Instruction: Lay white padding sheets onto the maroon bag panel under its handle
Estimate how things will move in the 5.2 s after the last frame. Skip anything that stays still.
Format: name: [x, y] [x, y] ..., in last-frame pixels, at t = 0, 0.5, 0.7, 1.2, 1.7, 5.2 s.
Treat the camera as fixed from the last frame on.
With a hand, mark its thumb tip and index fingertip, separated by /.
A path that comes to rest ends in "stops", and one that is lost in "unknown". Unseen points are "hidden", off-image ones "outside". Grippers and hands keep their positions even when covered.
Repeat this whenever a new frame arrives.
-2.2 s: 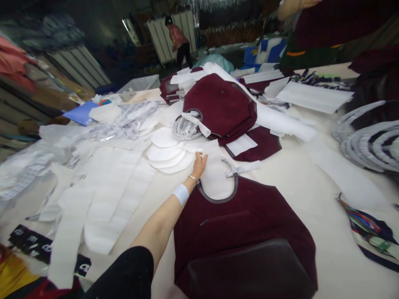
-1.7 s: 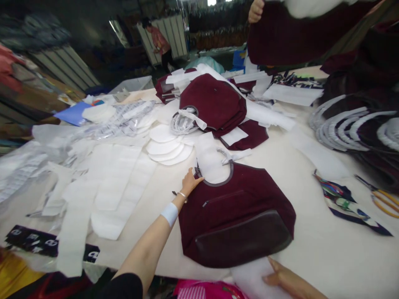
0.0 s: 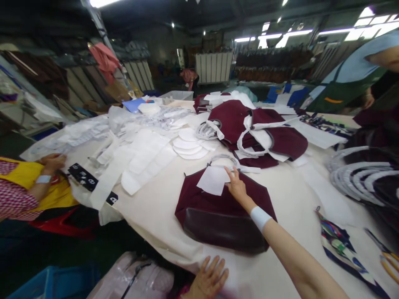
maroon handbag with wrapped handles: [224, 212] [224, 212] [224, 212] [224, 212] [226, 203] [180, 172]
short white padding sheet: [213, 179] [222, 163] [222, 166] [223, 160] stops
long white padding strip: [236, 278] [231, 268] [232, 274] [227, 275] [218, 271] hidden
left hand: [220, 280]/[226, 272] [226, 279]/[220, 276] [223, 282]/[220, 277] [215, 264]/[219, 256] [206, 209]/[198, 209] [146, 190]/[146, 182]
right hand: [228, 183]/[225, 170] [224, 152]/[224, 155] [224, 154]/[225, 157] [226, 190]/[224, 185] [245, 213]/[247, 217] [155, 172]/[160, 175]

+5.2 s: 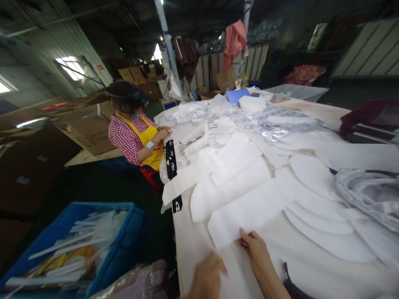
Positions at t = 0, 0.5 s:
left hand: [217, 262]/[225, 257] [185, 184]/[181, 171]
right hand: [238, 227]/[242, 232] [232, 221]/[237, 227]

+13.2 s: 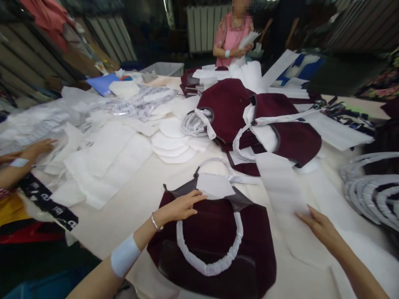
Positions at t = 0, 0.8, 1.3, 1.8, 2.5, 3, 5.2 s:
maroon handbag with wrapped handles: [213, 239] [211, 220] [210, 212] [215, 233] [217, 237] [220, 237] [212, 240]
long white padding sheet: [284, 198] [271, 192] [266, 190] [279, 175] [206, 165] [213, 196] [210, 196]
long white padding sheet: hidden hidden hidden [255, 180] [255, 180] [255, 180] [234, 160]

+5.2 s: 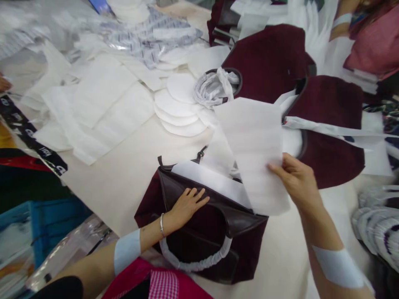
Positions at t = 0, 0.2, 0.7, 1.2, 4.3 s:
long white padding sheet: [256, 154] [220, 171] [213, 182] [209, 182] hidden
left hand: [195, 203]/[210, 199] [198, 204]/[210, 199] [204, 201]/[209, 197] [200, 194]/[201, 196] [183, 162]/[183, 162]
right hand: [270, 166]/[268, 160] [229, 170]/[223, 168] [220, 175]/[212, 172] [217, 179]/[210, 175] [240, 173]/[241, 172]

